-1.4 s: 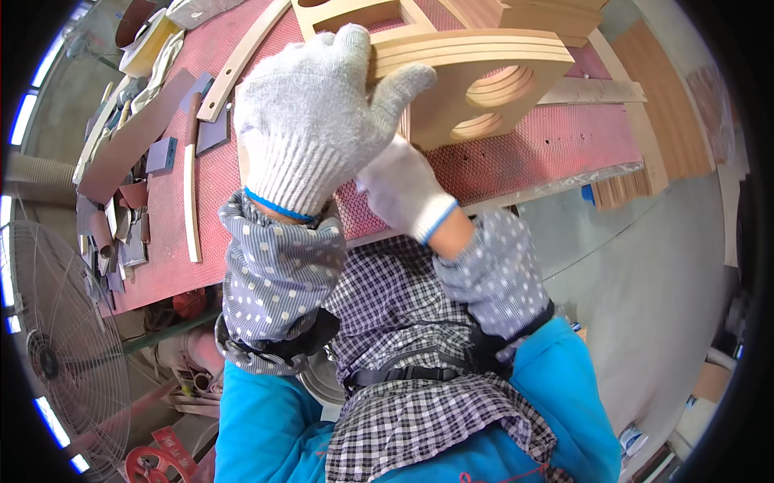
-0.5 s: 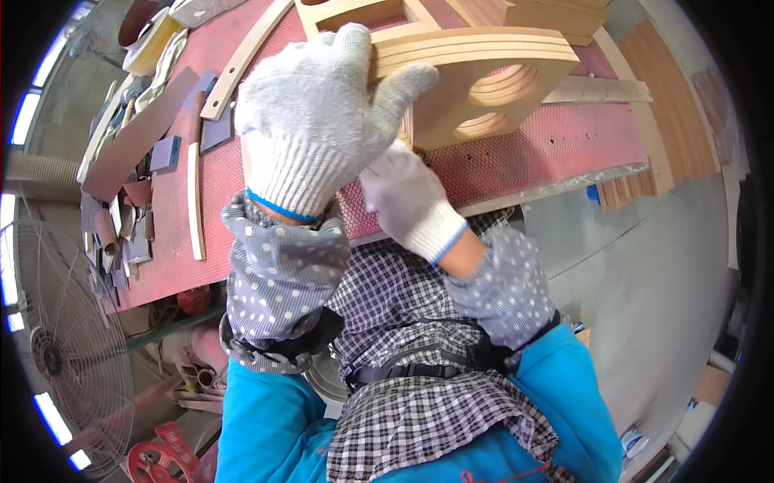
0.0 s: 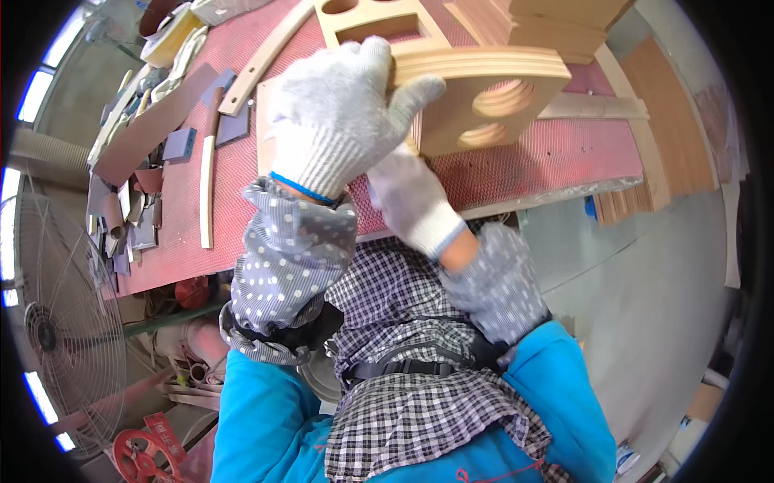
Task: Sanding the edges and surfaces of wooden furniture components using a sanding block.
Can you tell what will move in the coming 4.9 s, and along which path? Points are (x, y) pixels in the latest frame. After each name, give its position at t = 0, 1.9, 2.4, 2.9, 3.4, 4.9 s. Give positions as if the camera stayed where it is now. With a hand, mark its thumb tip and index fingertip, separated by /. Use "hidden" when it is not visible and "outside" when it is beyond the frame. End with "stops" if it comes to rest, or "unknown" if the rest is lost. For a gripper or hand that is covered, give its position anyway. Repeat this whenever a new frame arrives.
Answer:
stack of wooden panels with two round holes: (466, 97) (438, 78) (455, 95) (453, 100) (446, 94) (413, 103)
sanding block with brown sandpaper: (375, 187) (565, 128) (543, 139) (537, 147) (536, 144) (528, 146)
left hand: (433, 85)/(371, 78) (379, 130)/(357, 103) (391, 175)/(358, 133) (379, 174)/(347, 140) (370, 172)/(332, 138) (356, 167)/(337, 161)
right hand: (380, 191)/(374, 177) (553, 147)/(553, 124) (520, 126)/(519, 118) (521, 125)/(521, 120) (517, 123)/(519, 120) (504, 131)/(503, 125)

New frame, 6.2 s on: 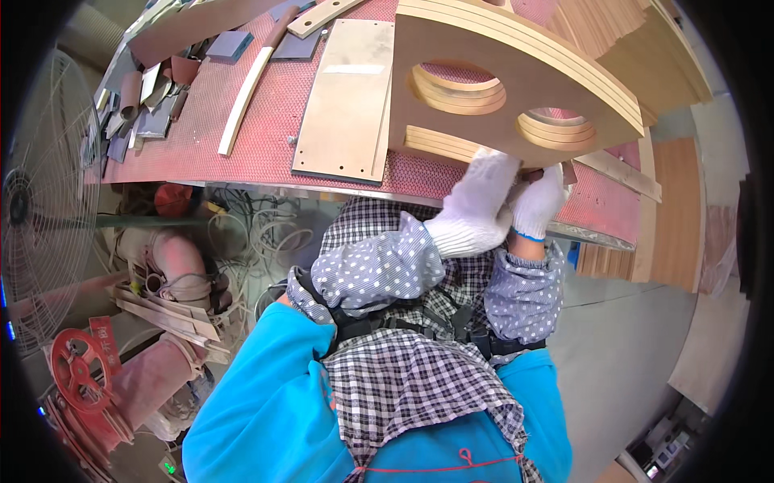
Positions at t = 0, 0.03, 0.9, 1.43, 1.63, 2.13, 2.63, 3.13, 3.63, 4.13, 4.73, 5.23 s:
stack of wooden panels with two round holes: (508, 97) (508, 97) (522, 99) (533, 100) (556, 116) (562, 145) (568, 156) (525, 138) (526, 127) (559, 150) (572, 172) (576, 171)
sanding block with brown sandpaper: (550, 174) (551, 174) (558, 175) (559, 177) (533, 179) (596, 215) (589, 217) (567, 214) (565, 224) (578, 215) (574, 226) (571, 224)
left hand: (497, 200)/(506, 140) (502, 203)/(511, 144) (468, 207)/(477, 180) (455, 135)/(436, 82) (482, 125)/(481, 71) (523, 128)/(525, 100) (521, 151)/(514, 113) (453, 133)/(467, 82) (455, 120)/(473, 76) (509, 136)/(521, 102) (511, 159)/(531, 130) (532, 176)/(530, 132)
right hand: (546, 150)/(537, 141) (545, 151)/(535, 142) (553, 151)/(552, 145) (553, 151)/(554, 142) (514, 165)/(522, 157) (594, 228)/(598, 220) (583, 209)/(590, 199) (554, 206)/(556, 194) (556, 207)/(557, 197) (570, 202)/(573, 193) (571, 211)/(578, 208) (570, 212)/(576, 205)

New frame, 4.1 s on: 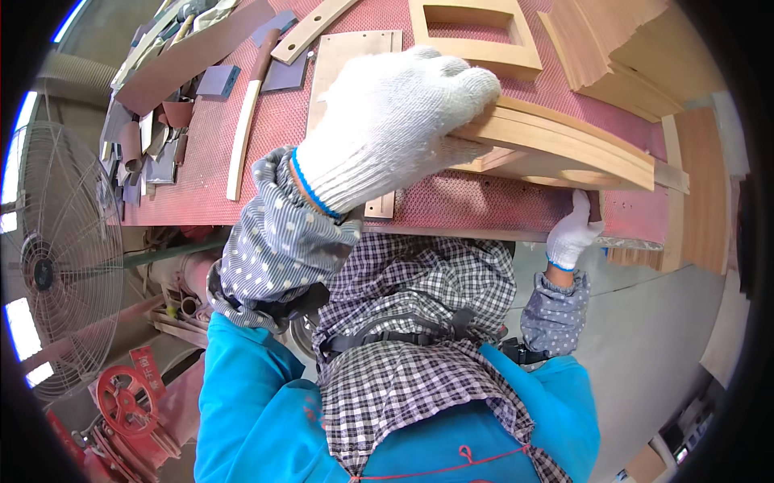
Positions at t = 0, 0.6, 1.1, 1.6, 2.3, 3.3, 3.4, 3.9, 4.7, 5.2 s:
stack of wooden panels with two round holes: (532, 147) (553, 170) (554, 170) (567, 167) (561, 161) (536, 133) (539, 134) (531, 129) stops
sanding block with brown sandpaper: (589, 205) (588, 216) (583, 216) (593, 195) (588, 189) (469, 164) (451, 154) hidden hidden hidden
left hand: (470, 141)/(476, 100) (479, 165)/(494, 129) (501, 184)/(490, 134) (527, 165)/(508, 110) (515, 145)/(501, 93) (506, 117)/(470, 77) (509, 119)/(471, 80) (526, 127)/(467, 88) (529, 135)/(472, 90) (521, 137)/(465, 95)
right hand: (578, 192)/(582, 181) (582, 200)/(591, 196) (580, 202)/(588, 193) (587, 182)/(590, 169) (582, 177)/(583, 166) (455, 197)/(461, 159) (443, 173)/(446, 143) (447, 186)/(447, 184) (454, 184)/(459, 180) (447, 189)/(449, 189)

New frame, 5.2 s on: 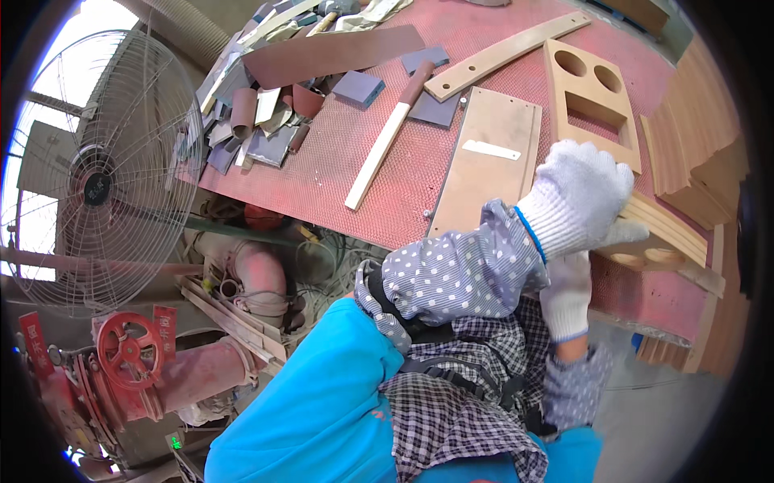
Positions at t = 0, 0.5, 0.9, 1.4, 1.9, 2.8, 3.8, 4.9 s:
stack of wooden panels with two round holes: (641, 235) (636, 221) (622, 205) stops
sanding block with brown sandpaper: hidden hidden hidden (513, 245) (515, 234) (520, 220) (512, 224) (523, 236)
left hand: (632, 239)/(601, 190) (627, 224)/(590, 179) (599, 203)/(560, 164) (599, 202)/(557, 164) (598, 198)/(556, 159) stops
right hand: (545, 264)/(546, 265) (534, 251)/(536, 256) (511, 232)/(524, 220) (505, 244)/(525, 215) (511, 239)/(526, 205) (509, 229)/(520, 208) (488, 238)/(513, 212) (513, 240)/(522, 208)

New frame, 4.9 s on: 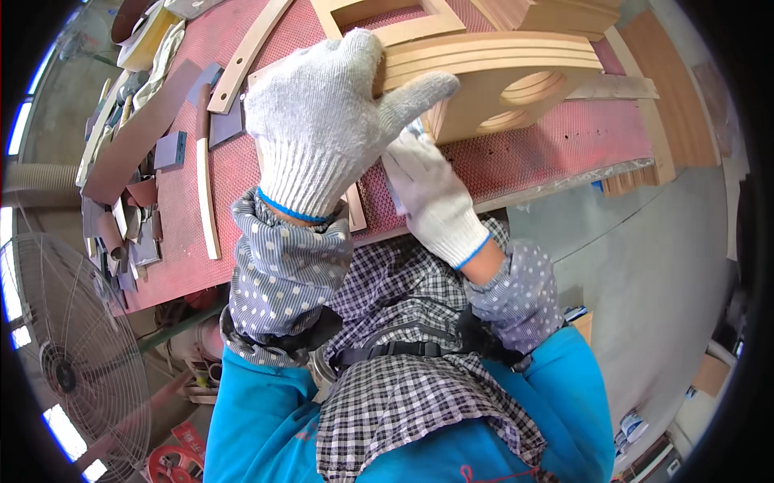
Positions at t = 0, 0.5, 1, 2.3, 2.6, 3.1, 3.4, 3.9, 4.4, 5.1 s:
stack of wooden panels with two round holes: (478, 87) (476, 81) (479, 82) (477, 84) (480, 81) (470, 86) (488, 80) (491, 85) (493, 78) (502, 80)
sanding block with brown sandpaper: (399, 175) (390, 161) (395, 160) (404, 129) (408, 134) (612, 159) (560, 12) outside (488, 33) (492, 30)
left hand: (441, 90)/(355, 90) (440, 86)/(357, 85) (438, 89)/(359, 87) (440, 90)/(355, 85) (444, 90)/(362, 83) (440, 98)/(367, 93) (457, 104)/(382, 87) (470, 123)/(381, 115) (475, 116)/(385, 106) (481, 120)/(392, 107)
right hand: (392, 185)/(379, 149) (393, 189)/(380, 148) (393, 191)/(383, 147) (386, 181)/(378, 150) (393, 187)/(384, 157) (630, 214)/(625, 163) (584, 11)/outside outside (497, 51)/(472, 17) (503, 53)/(495, 36)

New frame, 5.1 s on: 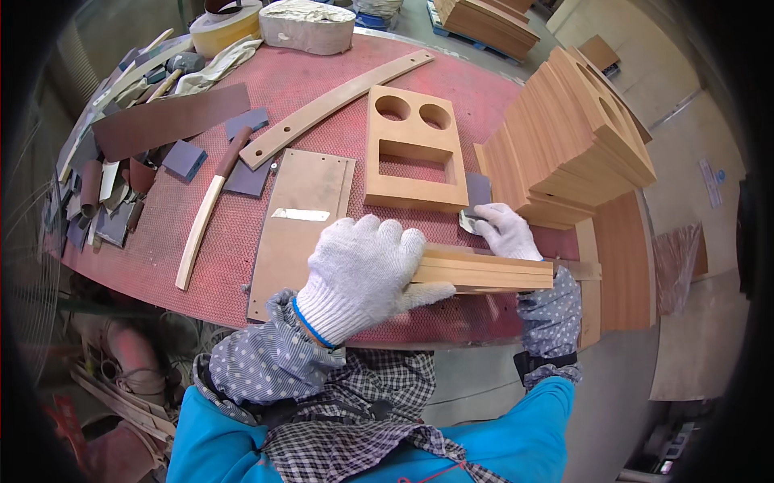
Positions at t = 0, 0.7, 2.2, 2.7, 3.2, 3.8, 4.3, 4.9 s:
stack of wooden panels with two round holes: (469, 272) (471, 275) (490, 271) (446, 262) (452, 261) (451, 262) (455, 261) (457, 268)
blue-purple sanding sponge: (184, 159) (184, 159) (279, 129) (377, 285) (384, 267) hidden hidden hidden
left hand: (444, 290)/(394, 261) (465, 278)/(429, 243) (476, 262)/(449, 235) (427, 244)/(405, 216) (430, 248)/(401, 220) (430, 251)/(400, 223) (434, 255)/(406, 222) (431, 263)/(404, 228)
right hand: (476, 228)/(476, 212) (506, 156)/(501, 119) (348, 223)/(397, 88) (366, 302)/(392, 281) (344, 303)/(367, 270) (352, 307)/(367, 269) (365, 289)/(371, 265) (365, 301)/(369, 287)

